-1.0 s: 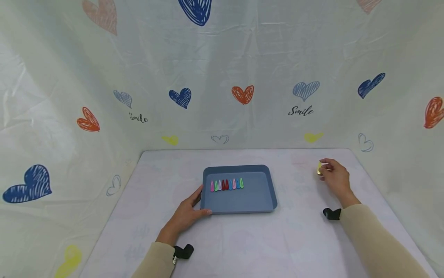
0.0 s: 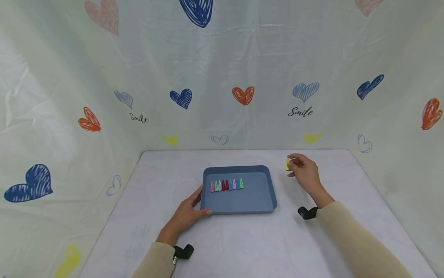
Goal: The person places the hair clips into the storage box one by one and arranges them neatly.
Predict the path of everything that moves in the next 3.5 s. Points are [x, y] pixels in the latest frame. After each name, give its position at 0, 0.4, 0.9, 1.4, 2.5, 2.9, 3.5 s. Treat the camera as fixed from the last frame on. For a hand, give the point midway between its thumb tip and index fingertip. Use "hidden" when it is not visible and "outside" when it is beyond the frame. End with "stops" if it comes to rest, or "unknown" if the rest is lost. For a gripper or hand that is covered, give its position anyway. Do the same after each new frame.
yellow hair clip: [287, 164] [271, 165] [256, 169] [248, 175] [246, 183] stops
right hand: [288, 161] [272, 163] [255, 166] [248, 172] [244, 179] stops

